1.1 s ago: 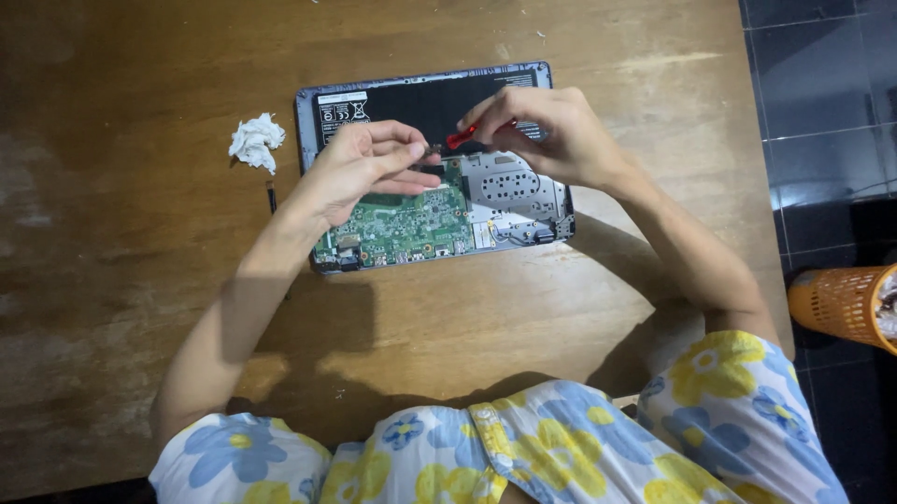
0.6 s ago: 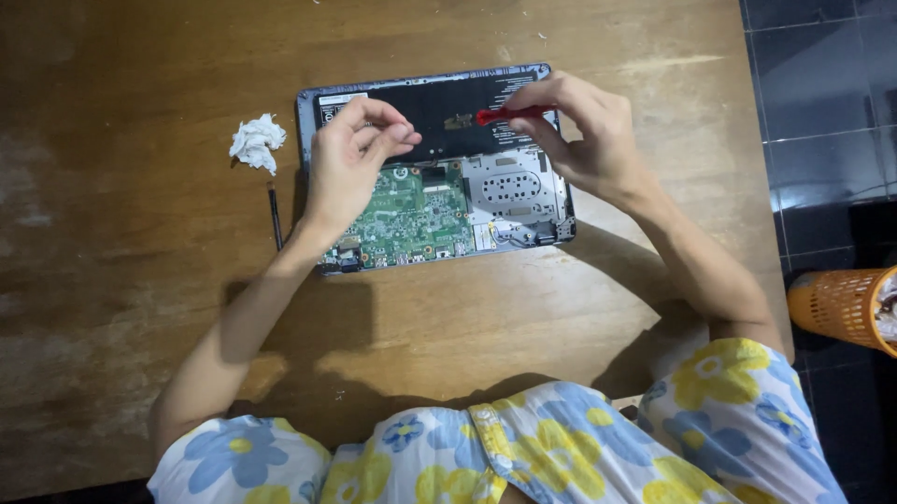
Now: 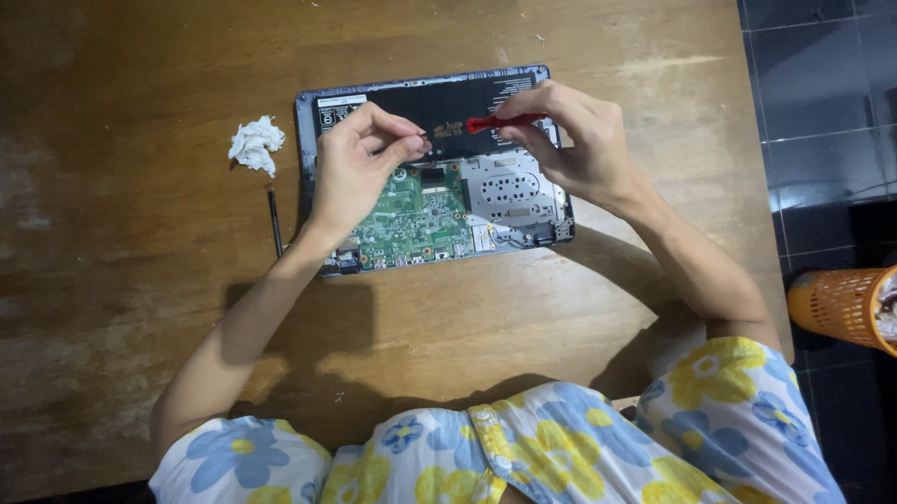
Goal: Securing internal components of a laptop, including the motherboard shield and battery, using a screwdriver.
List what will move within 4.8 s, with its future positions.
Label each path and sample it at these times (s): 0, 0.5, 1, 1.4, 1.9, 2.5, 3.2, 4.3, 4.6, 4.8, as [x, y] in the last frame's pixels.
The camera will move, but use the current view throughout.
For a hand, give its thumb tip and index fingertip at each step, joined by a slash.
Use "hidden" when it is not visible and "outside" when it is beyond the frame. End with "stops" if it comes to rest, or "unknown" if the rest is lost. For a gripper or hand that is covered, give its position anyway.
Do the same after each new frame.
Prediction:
red screwdriver: [491, 123] [493, 124] [514, 112] [518, 115] [517, 119] [569, 117] [572, 117] [564, 117] [571, 110] [566, 116]
tiny screw: [425, 136] [427, 134] [444, 134] [449, 136] [452, 143] hidden hidden hidden hidden hidden
left hand: [422, 144]/[413, 135] [426, 141]/[410, 132] [446, 147]/[423, 130] [450, 145]/[429, 131] [452, 149]/[439, 139] [530, 196]/[532, 137] [537, 204]/[532, 139] stops
right hand: [500, 130]/[504, 114] [504, 132]/[509, 117] [527, 118]/[529, 117] [523, 123]/[528, 105] [523, 106]/[528, 103] [580, 106]/[589, 100] [573, 114]/[585, 109] [559, 109]/[588, 102] [566, 111]/[586, 100] [562, 110]/[588, 90]

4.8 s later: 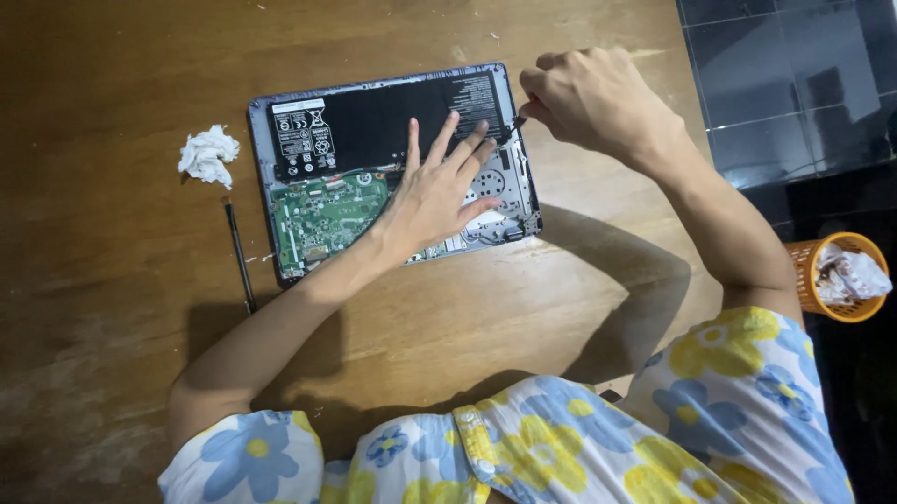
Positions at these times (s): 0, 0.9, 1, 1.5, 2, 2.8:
left hand: [503, 201]/[493, 137] [501, 201]/[493, 137] [501, 200]/[494, 137] [499, 192]/[496, 140] [537, 120]/[531, 108] [538, 121]/[533, 111]
right hand: [520, 110]/[543, 89] [522, 125]/[525, 93] [526, 119]/[533, 111] [522, 110]/[546, 103] [524, 99]/[530, 92] [514, 95]/[565, 105]

